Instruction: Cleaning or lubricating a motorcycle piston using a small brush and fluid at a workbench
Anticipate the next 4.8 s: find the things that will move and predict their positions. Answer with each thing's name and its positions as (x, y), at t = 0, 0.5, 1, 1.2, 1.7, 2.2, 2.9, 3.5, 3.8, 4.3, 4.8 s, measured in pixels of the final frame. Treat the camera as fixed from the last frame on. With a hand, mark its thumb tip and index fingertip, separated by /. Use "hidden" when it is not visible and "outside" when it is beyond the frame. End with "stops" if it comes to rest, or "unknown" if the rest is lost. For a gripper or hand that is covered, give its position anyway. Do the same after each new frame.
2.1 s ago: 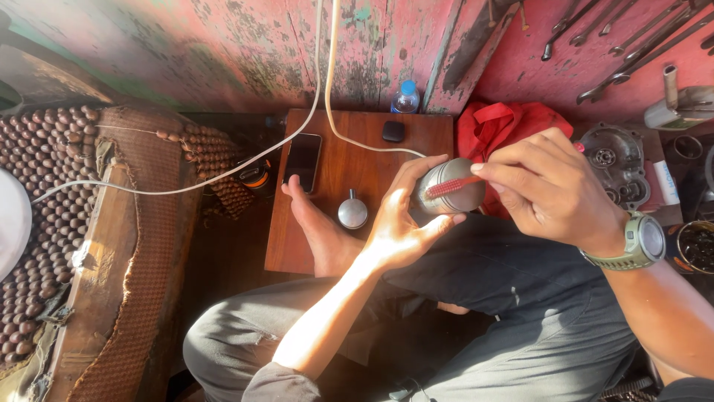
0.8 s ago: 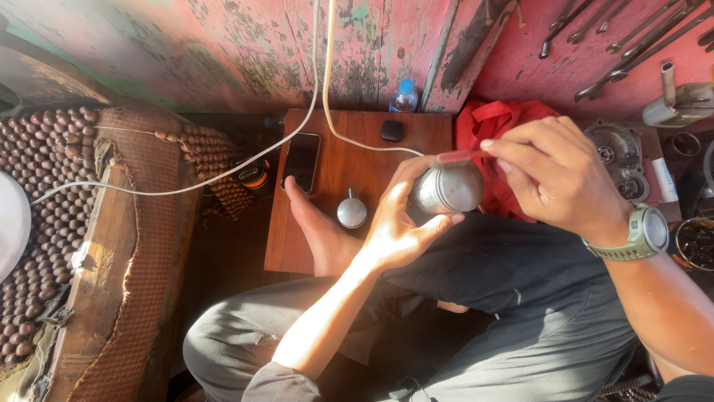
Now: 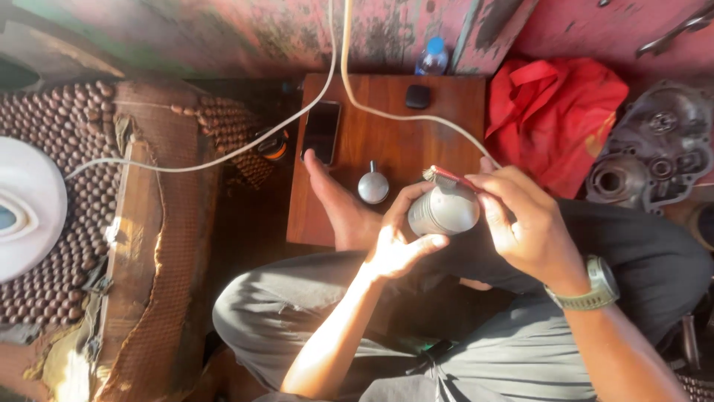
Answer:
large silver piston: (443, 211) (406, 212) stops
small red brush: (463, 182) (437, 196) (436, 196) (429, 210) (435, 202) (425, 217) (429, 209) (433, 200) (428, 209) (433, 201) (426, 218)
left hand: (442, 241)/(434, 186) (388, 224)/(411, 194) (378, 209)/(409, 187) (383, 208)/(414, 185) (387, 206)/(418, 185) (384, 204)/(416, 185) stops
right hand: (485, 191)/(469, 182) (470, 207)/(445, 188) (466, 207)/(448, 191) (460, 215)/(437, 201) (465, 210)/(446, 195) (456, 220)/(437, 207) (458, 218)/(438, 204) (464, 208)/(445, 195) (456, 218)/(437, 204) (463, 211)/(445, 197) (454, 224)/(434, 210)

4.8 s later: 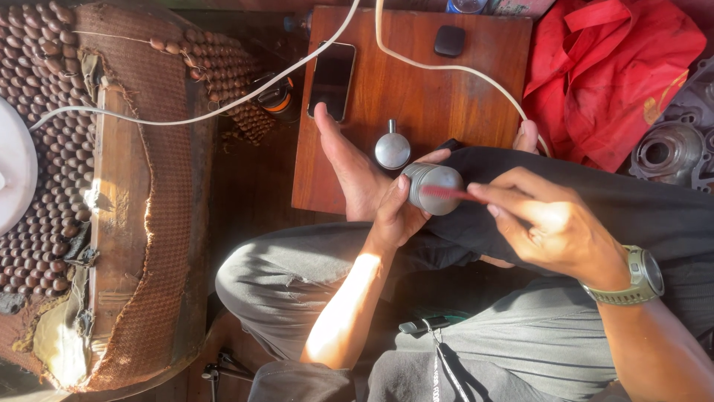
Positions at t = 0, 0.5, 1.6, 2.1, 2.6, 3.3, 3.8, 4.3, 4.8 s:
small red brush: (461, 195) (455, 203) (461, 196) (457, 199) (467, 182) (470, 181) (460, 196) (459, 196) (468, 179)
right hand: (494, 204)/(472, 186) (490, 210)/(468, 193) (491, 208)/(466, 188) (493, 212)/(468, 190) (503, 198)/(481, 177) (506, 195)/(477, 178) (496, 208)/(471, 194) (494, 206)/(466, 192) (504, 196)/(477, 180)

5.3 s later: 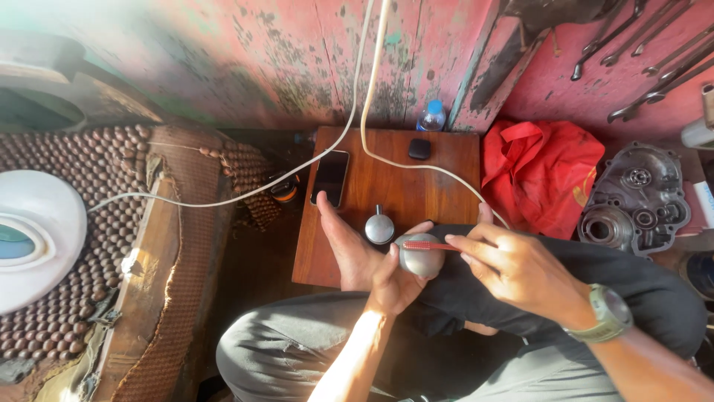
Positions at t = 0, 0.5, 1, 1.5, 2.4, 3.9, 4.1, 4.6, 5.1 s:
large silver piston: (421, 255) (475, 241) (448, 249) (422, 230) stops
small red brush: (437, 246) (487, 213) (467, 223) (423, 207) (433, 220) (431, 218) (436, 208) (437, 214) (434, 226)
left hand: (392, 243)/(428, 219) (446, 228)/(484, 207) (417, 240)/(449, 227) (424, 254)/(408, 204) (442, 246)/(420, 210) stops
right hand: (464, 255)/(449, 243) (512, 207)/(496, 214) (496, 217)/(476, 216) (445, 198)/(437, 200) (454, 214)/(449, 215) (455, 215)/(452, 217) (465, 211)/(447, 197) (465, 213)/(447, 202) (458, 224)/(439, 215)

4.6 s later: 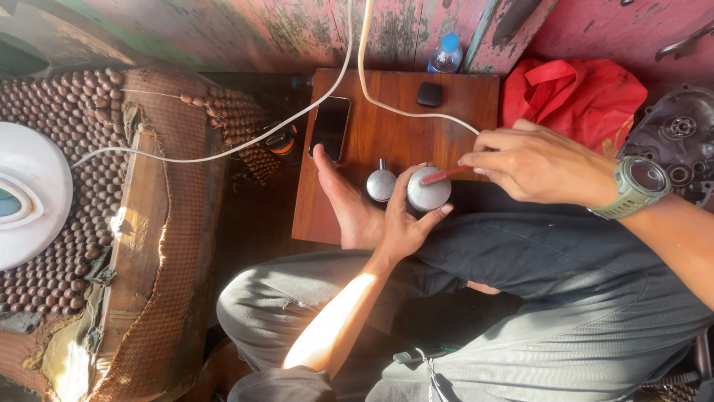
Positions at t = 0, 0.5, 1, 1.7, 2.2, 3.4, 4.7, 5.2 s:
right hand: (482, 172)/(462, 160) (473, 185)/(452, 174) (473, 181)/(453, 166) (468, 179)/(457, 176) (467, 180)/(455, 177) (469, 179)/(460, 182) (476, 169)/(465, 168) (470, 176)/(458, 172)

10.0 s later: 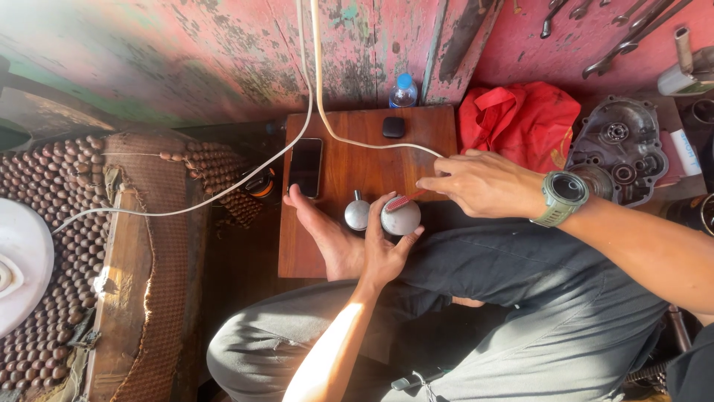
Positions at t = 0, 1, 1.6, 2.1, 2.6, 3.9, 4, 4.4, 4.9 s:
right hand: (441, 190)/(428, 191) (435, 202)/(421, 203) (442, 189)/(425, 188) (439, 193)/(422, 191) (437, 199)/(417, 198) (436, 197)/(414, 196) (438, 196)/(415, 193) (438, 195)/(412, 194) (441, 187)/(418, 186)

